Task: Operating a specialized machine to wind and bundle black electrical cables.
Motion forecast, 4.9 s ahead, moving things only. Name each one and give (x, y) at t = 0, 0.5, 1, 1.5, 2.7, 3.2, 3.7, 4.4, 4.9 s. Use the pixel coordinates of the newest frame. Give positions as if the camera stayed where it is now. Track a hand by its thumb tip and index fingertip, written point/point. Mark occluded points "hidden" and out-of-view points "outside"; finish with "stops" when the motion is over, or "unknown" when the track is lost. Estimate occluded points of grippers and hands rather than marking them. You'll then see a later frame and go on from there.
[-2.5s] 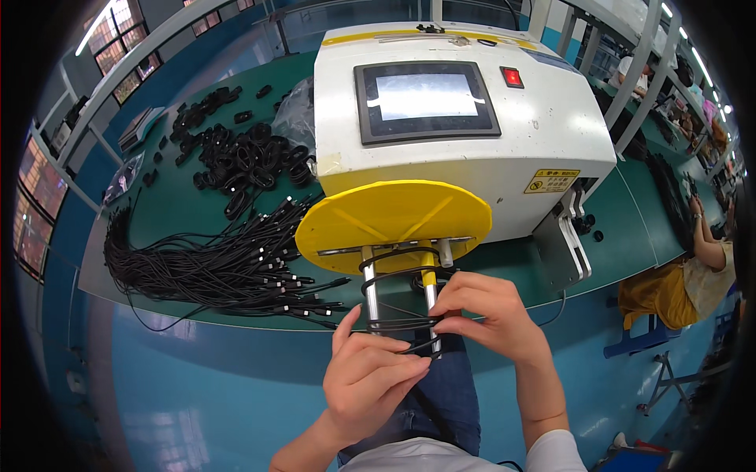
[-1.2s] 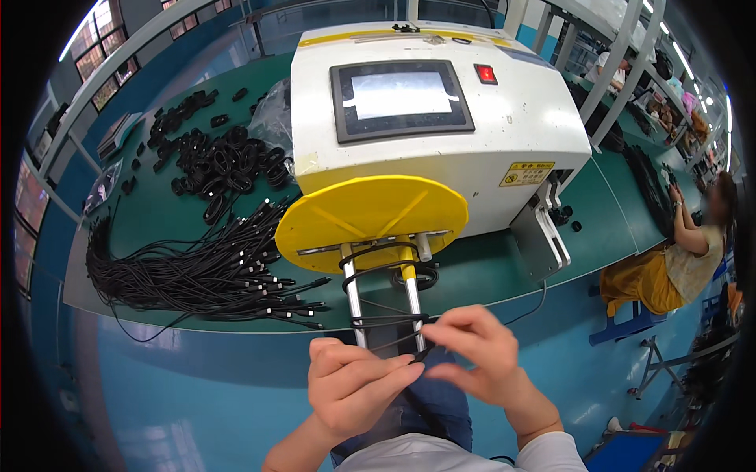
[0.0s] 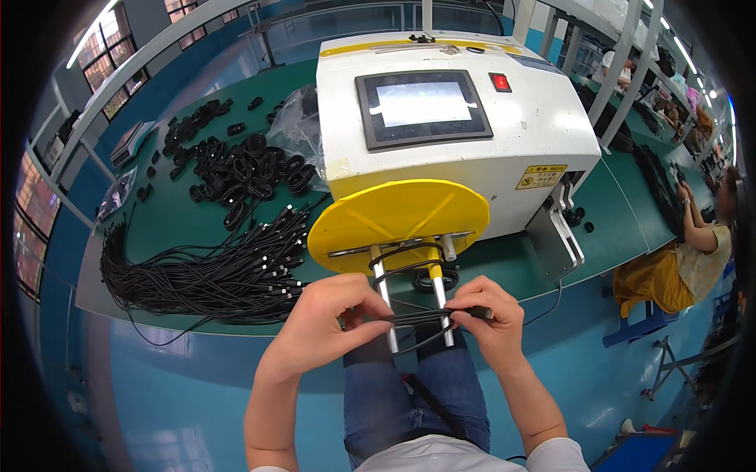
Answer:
left hand: (381, 326)/(383, 312) (386, 322)/(380, 310) (375, 327)/(380, 312) (374, 339)/(380, 331) (364, 309)/(367, 301) (389, 331)/(392, 314) (382, 342)/(381, 335) (374, 333)/(375, 326) (403, 364)/(363, 307)
right hand: (451, 313)/(447, 303) (448, 316)/(448, 304) (444, 316)/(450, 303) (445, 321)/(452, 310) (445, 305)/(445, 299) (454, 290)/(452, 287) (453, 307)/(451, 308) (470, 332)/(464, 328) (439, 351)/(428, 339)

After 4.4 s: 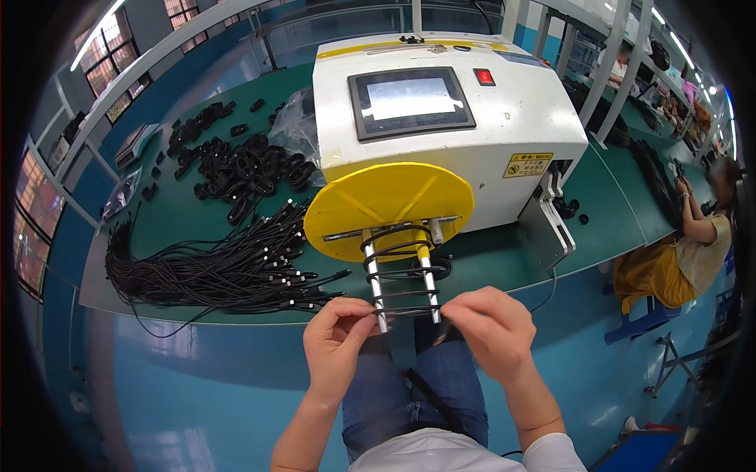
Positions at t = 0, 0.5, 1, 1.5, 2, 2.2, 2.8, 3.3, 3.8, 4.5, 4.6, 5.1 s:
black cable: (400, 273) (402, 274) (423, 274) (416, 270) (423, 272) (427, 283) (411, 365) (417, 364) (413, 360) (438, 351) (441, 353) (461, 354)
left hand: (368, 315)/(369, 307) (393, 340)/(353, 280) (400, 289)/(403, 246) (392, 290)/(387, 233) (397, 287)/(395, 251) (398, 303)/(399, 276) (434, 380)/(436, 370) (437, 384)/(436, 377) (436, 372)/(435, 364) (457, 362)/(447, 364) (460, 362)/(449, 365) (480, 358)/(466, 358)
right hand: (459, 311)/(451, 304) (430, 330)/(418, 316) (466, 294)/(459, 286) (428, 247)/(423, 232) (423, 271)/(419, 262) (426, 285)/(423, 277) (432, 367)/(429, 360) (427, 373)/(429, 367) (586, 253)/(584, 249) (582, 198)/(581, 200) (584, 196)/(582, 201) (584, 209)/(587, 205)

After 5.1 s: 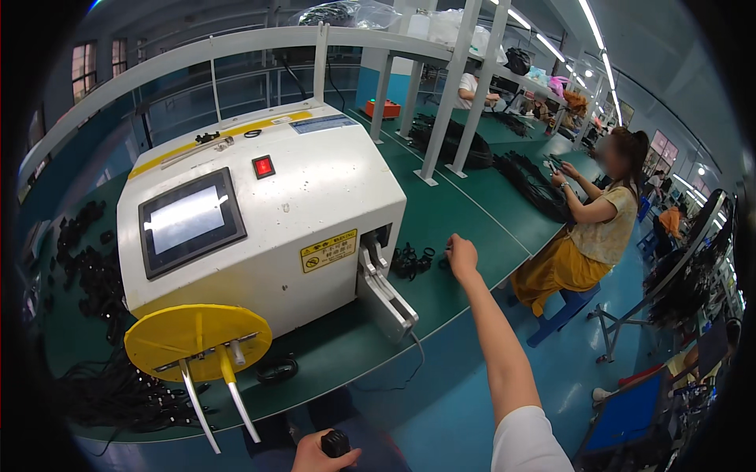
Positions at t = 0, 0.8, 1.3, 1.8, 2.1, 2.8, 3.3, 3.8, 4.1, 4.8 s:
black cable: (335, 444) (338, 437) (299, 452) (308, 432) (298, 427) (304, 430) (283, 430) (299, 436) stops
small black band: (449, 247) (391, 406) (322, 436) (307, 437) (308, 440) (302, 430) (296, 439) (305, 440) hidden hidden
left hand: (356, 444)/(343, 446) (354, 442)/(350, 417) (330, 464)/(319, 456) (317, 440)/(300, 430) (306, 440)/(291, 430) (318, 438)/(290, 421) (303, 445)/(296, 425) (319, 447)/(316, 436) (316, 448)/(303, 439) (272, 429)/(297, 419)
right hand: (446, 249)/(448, 244) (401, 389)/(402, 388) (331, 434)/(329, 436) (319, 444)/(312, 440) (319, 446)/(307, 437) (310, 431)/(301, 406) (307, 441)/(300, 437) (315, 443)/(308, 438) (319, 451)/(306, 447) (314, 441)/(299, 428)

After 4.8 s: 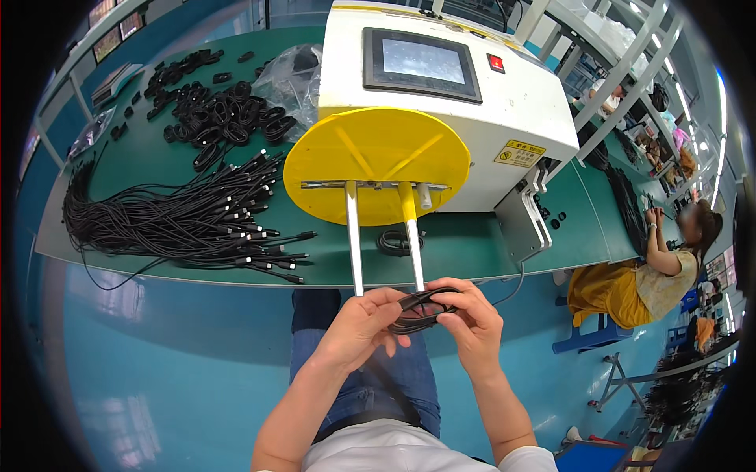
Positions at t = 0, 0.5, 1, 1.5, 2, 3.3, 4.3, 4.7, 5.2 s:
black cable: (419, 310) (414, 308) (392, 320) (376, 338) (393, 330) (382, 307) (372, 314) (383, 310) (384, 307)
left hand: (396, 295)/(413, 295) (405, 305)/(403, 268) (373, 304)/(378, 253) (365, 313)/(373, 289) (371, 316)/(381, 291) (373, 317)/(380, 299) (382, 325)/(378, 314) (385, 331)/(378, 311) (387, 332)/(386, 321)
right hand: (436, 319)/(433, 298) (429, 322)/(429, 285) (411, 345)/(418, 310) (391, 365)/(397, 348) (407, 354)/(402, 341) (401, 329)/(402, 320) (386, 336)/(392, 327) (390, 337)/(394, 320) (399, 325)/(395, 314)

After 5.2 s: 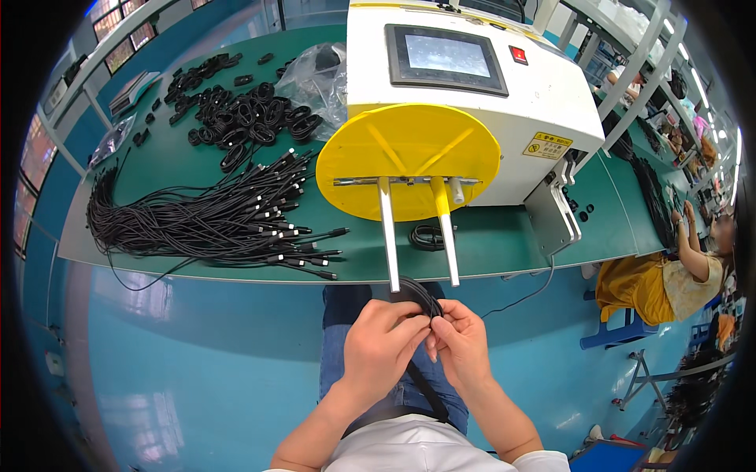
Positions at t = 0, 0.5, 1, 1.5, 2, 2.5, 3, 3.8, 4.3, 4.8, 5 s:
black cable: (417, 302) (414, 306) (416, 307) (377, 305) (361, 311) (349, 307) (350, 282) (330, 272) (332, 271) (247, 123) (248, 119)
left hand: (420, 327)/(420, 316) (410, 318)/(405, 296) (404, 319)/(404, 300) (345, 289)/(360, 265) (333, 287)/(367, 274) (322, 267)/(354, 284) (299, 259)/(346, 244) (318, 262)/(339, 246) (330, 274)/(347, 245) (259, 141)/(232, 125) (261, 151)/(248, 140)
right hand: (432, 320)/(428, 309) (414, 337)/(418, 322) (416, 343)/(418, 334) (422, 328)/(421, 310) (424, 320)/(416, 306) (430, 313)/(420, 301) (392, 311)/(384, 295) (344, 309)/(340, 295) (342, 316)/(341, 297) (360, 324)/(353, 284) (366, 312)/(361, 275)

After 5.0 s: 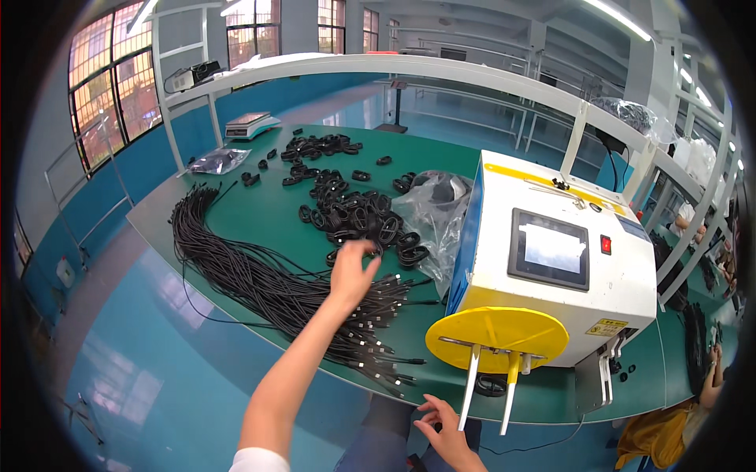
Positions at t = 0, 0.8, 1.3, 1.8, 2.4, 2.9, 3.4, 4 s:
black cable: hidden hidden (344, 293) (541, 467) (515, 353) (486, 337) (468, 338) (450, 344)
left hand: (375, 262)/(366, 247) (331, 291)/(331, 286) (343, 295)/(341, 288) (499, 460)/(523, 457) (510, 353)/(508, 349) (463, 338)/(468, 331) (437, 345)/(442, 338) (409, 346)/(415, 339)
right hand: (415, 424)/(424, 396) (424, 420)/(426, 399) (415, 423)/(417, 403) outside/(602, 428) (513, 373)/(519, 368) (513, 362)/(520, 364) (515, 365)/(519, 370) (537, 387)/(539, 385)

